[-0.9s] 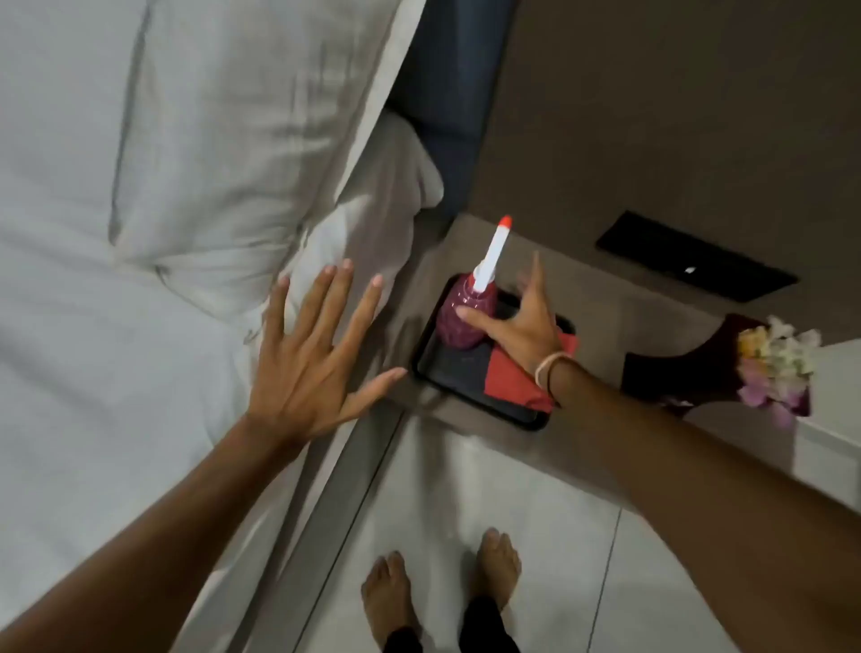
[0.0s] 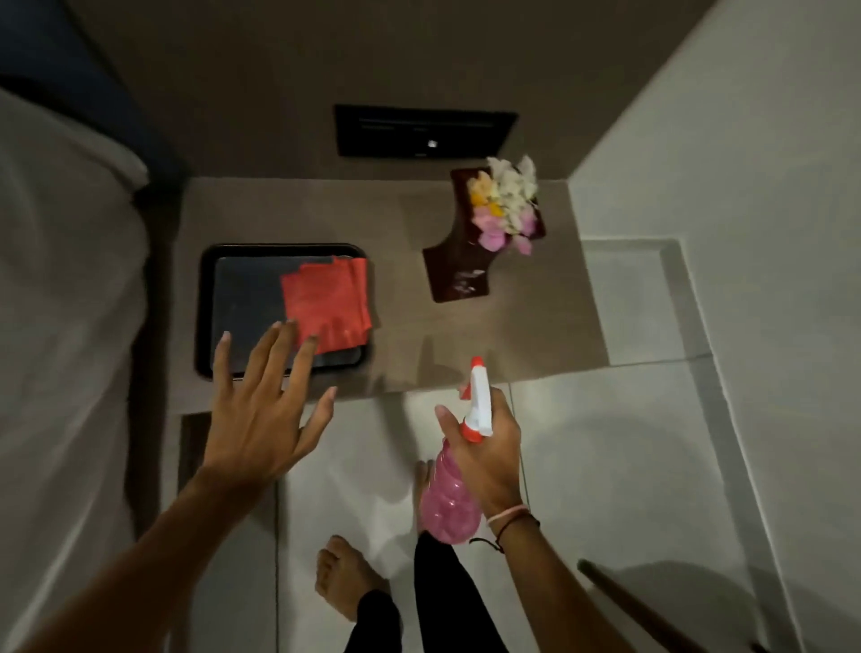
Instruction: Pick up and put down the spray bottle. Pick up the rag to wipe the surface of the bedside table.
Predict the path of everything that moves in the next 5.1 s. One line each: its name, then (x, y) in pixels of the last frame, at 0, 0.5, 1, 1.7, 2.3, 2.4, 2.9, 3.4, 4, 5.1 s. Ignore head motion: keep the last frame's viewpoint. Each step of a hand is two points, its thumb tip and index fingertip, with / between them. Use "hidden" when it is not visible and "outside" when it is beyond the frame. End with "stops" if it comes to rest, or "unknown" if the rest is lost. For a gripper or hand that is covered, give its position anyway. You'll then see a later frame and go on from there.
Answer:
pink spray bottle: (456, 474) (442, 468) (277, 362) (214, 281) stops
red rag: (327, 304) (327, 304) (327, 304) (327, 304) (329, 299) (329, 301) (393, 333) (498, 401) (525, 338) (520, 298)
left hand: (326, 387)/(298, 342) (297, 410)/(268, 368) (170, 432)/(124, 383) (214, 428)/(180, 386) (315, 318)/(297, 318) (315, 310)/(293, 316) (382, 331)/(383, 313) (544, 262)/(535, 187) (513, 181)/(525, 137) (515, 177)/(527, 130)
right hand: (438, 407)/(460, 393) (425, 406)/(447, 389) (239, 320)/(254, 310) (202, 315)/(243, 226) (352, 310)/(368, 296) (352, 313)/(367, 297) (405, 316)/(391, 317) (504, 395)/(506, 379) (512, 338)/(541, 318) (505, 315)/(536, 287)

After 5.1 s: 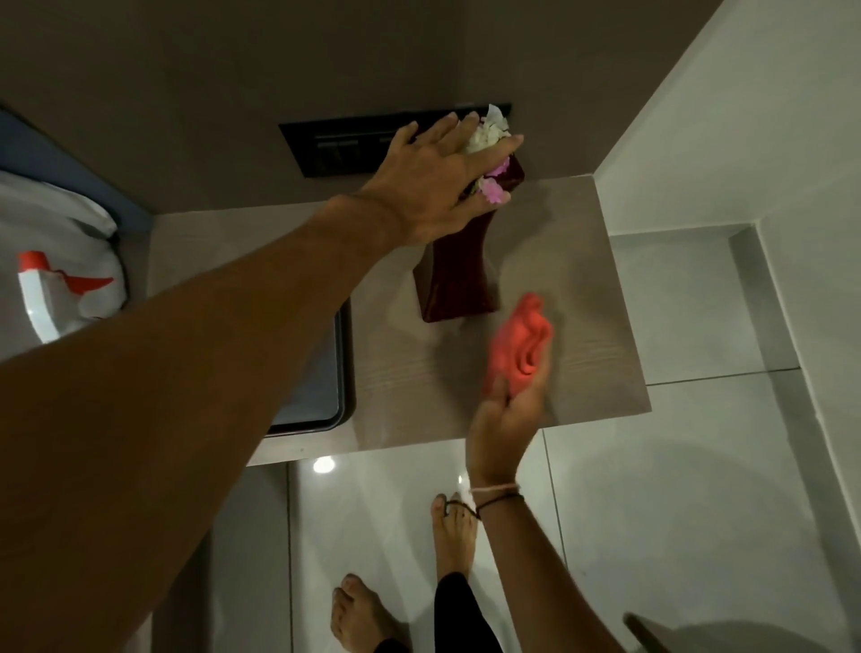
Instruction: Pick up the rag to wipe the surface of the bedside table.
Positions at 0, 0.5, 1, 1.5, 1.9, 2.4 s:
red rag: (519, 345) (460, 287) (454, 355) (444, 362) (473, 420) (405, 401)
left hand: (498, 198)/(514, 131) (496, 180)/(507, 121) (499, 192)/(514, 129) (504, 209)/(518, 140) (507, 269)/(524, 201) (333, 304)/(360, 333)
right hand: (498, 369)/(538, 332) (435, 308)/(445, 263) (437, 379)/(445, 325) (428, 378)/(434, 327) (474, 418)/(484, 394) (431, 388)/(424, 359)

